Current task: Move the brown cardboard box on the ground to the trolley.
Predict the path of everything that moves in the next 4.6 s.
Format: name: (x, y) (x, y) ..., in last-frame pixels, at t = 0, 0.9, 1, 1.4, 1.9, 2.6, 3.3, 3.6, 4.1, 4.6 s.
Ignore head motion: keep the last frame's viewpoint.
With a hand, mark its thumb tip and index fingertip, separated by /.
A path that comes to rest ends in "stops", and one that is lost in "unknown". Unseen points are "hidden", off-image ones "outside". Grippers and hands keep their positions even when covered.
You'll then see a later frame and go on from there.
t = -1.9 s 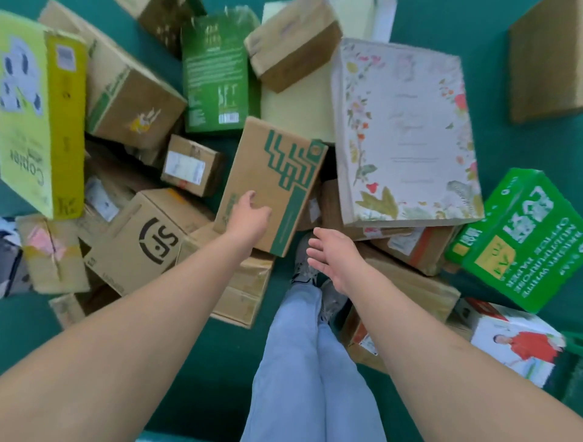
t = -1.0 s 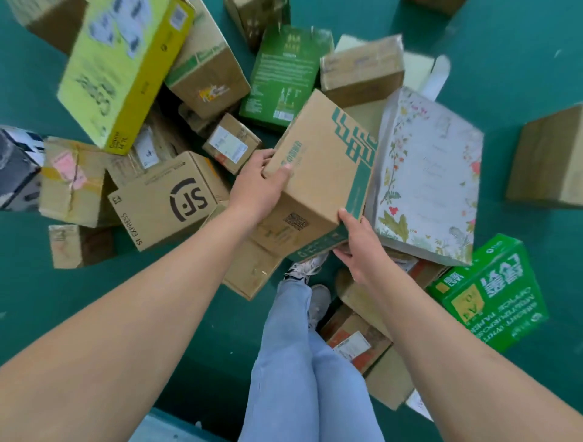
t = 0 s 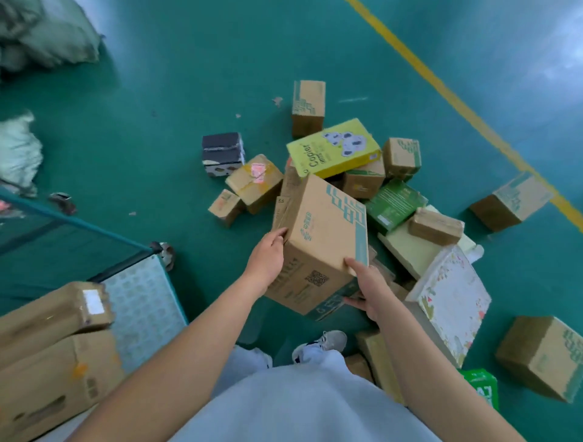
brown cardboard box with green print: (319, 244) outside outside outside outside outside outside outside outside outside
left hand: (278, 233)/(288, 227) outside outside outside outside outside outside outside outside outside
right hand: (345, 257)/(356, 266) (4, 336)/(41, 319) outside/(29, 328) outside/(9, 342) outside outside outside outside outside outside

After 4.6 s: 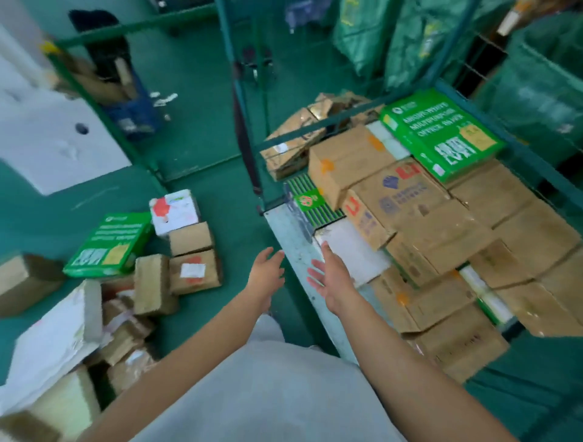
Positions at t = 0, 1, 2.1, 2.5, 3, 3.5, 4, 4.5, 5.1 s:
brown cardboard box with green print: (27, 284) (27, 284) (27, 284) (27, 284) (27, 284) (27, 284) (27, 284) (27, 284) (7, 294)
left hand: (281, 254)/(275, 250) (24, 302)/(27, 297) outside outside outside outside outside (7, 277)/(18, 290) outside
right hand: (322, 244)/(318, 251) (49, 266)/(63, 273) outside outside outside outside outside (1, 260)/(5, 255) outside

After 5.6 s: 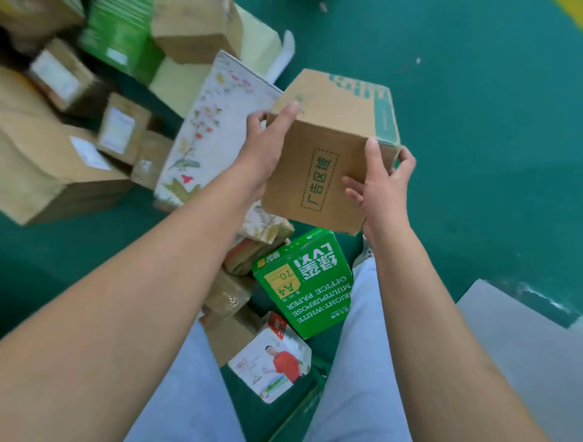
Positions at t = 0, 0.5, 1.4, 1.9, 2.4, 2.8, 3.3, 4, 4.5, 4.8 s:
brown cardboard box with green print: (330, 150) (116, 164) outside outside outside outside outside outside outside outside
left hand: (294, 103)/(276, 119) outside outside outside unknown
right hand: (374, 140)/(391, 146) outside/(67, 118) unknown

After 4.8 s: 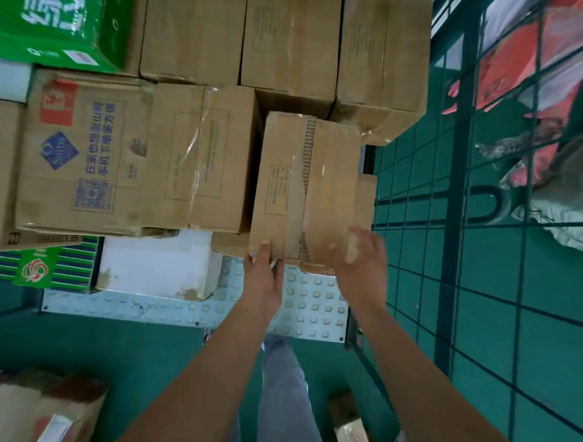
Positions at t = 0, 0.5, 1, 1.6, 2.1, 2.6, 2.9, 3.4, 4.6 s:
brown cardboard box with green print: (306, 190) (299, 168) stops
left hand: (269, 243)/(260, 245) (267, 227)/(276, 230) (266, 223)/(277, 232) (271, 304)/(277, 310) outside outside outside outside outside
right hand: (336, 243)/(352, 223) (302, 227)/(346, 205) (301, 221)/(353, 202) (287, 327)/(341, 310) outside outside outside outside outside

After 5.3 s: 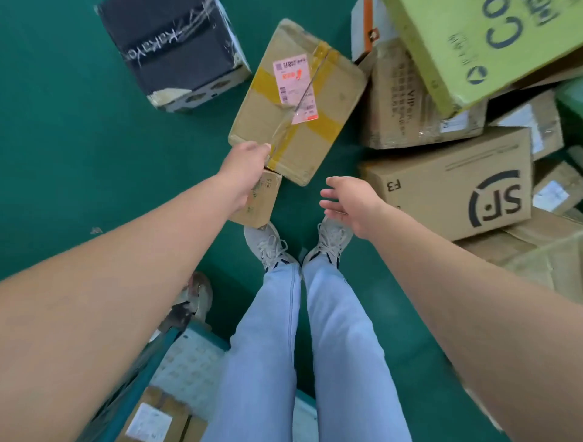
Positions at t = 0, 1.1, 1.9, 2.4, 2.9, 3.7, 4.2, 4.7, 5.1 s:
brown box with yellow tape and pink label: (298, 100) (248, 122) outside outside outside outside outside outside outside
left hand: (266, 145)/(262, 147) (54, 43)/(104, 64) unknown
right hand: (330, 180)/(329, 184) (300, 42)/(351, 80) unknown

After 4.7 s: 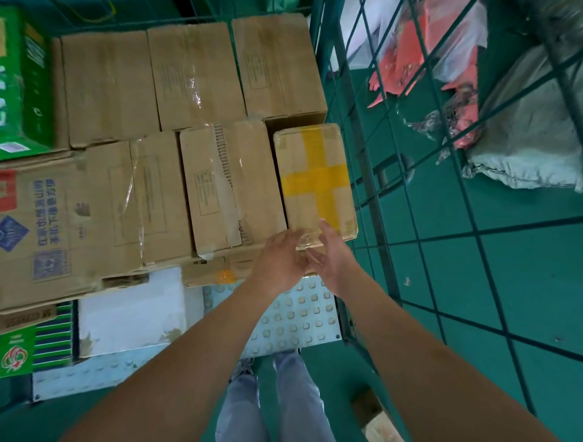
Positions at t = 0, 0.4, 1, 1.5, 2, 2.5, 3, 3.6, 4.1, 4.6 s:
brown box with yellow tape and pink label: (315, 184) (314, 169) (317, 176) (317, 176) (317, 176) (317, 176) hidden hidden hidden hidden
left hand: (304, 255)/(302, 227) (300, 256)/(298, 225) (297, 274)/(292, 244) (198, 385)/(193, 317) outside outside outside outside outside outside
right hand: (318, 223)/(315, 226) (309, 223)/(330, 210) (279, 245)/(305, 225) (203, 397)/(235, 349) outside outside outside outside outside outside

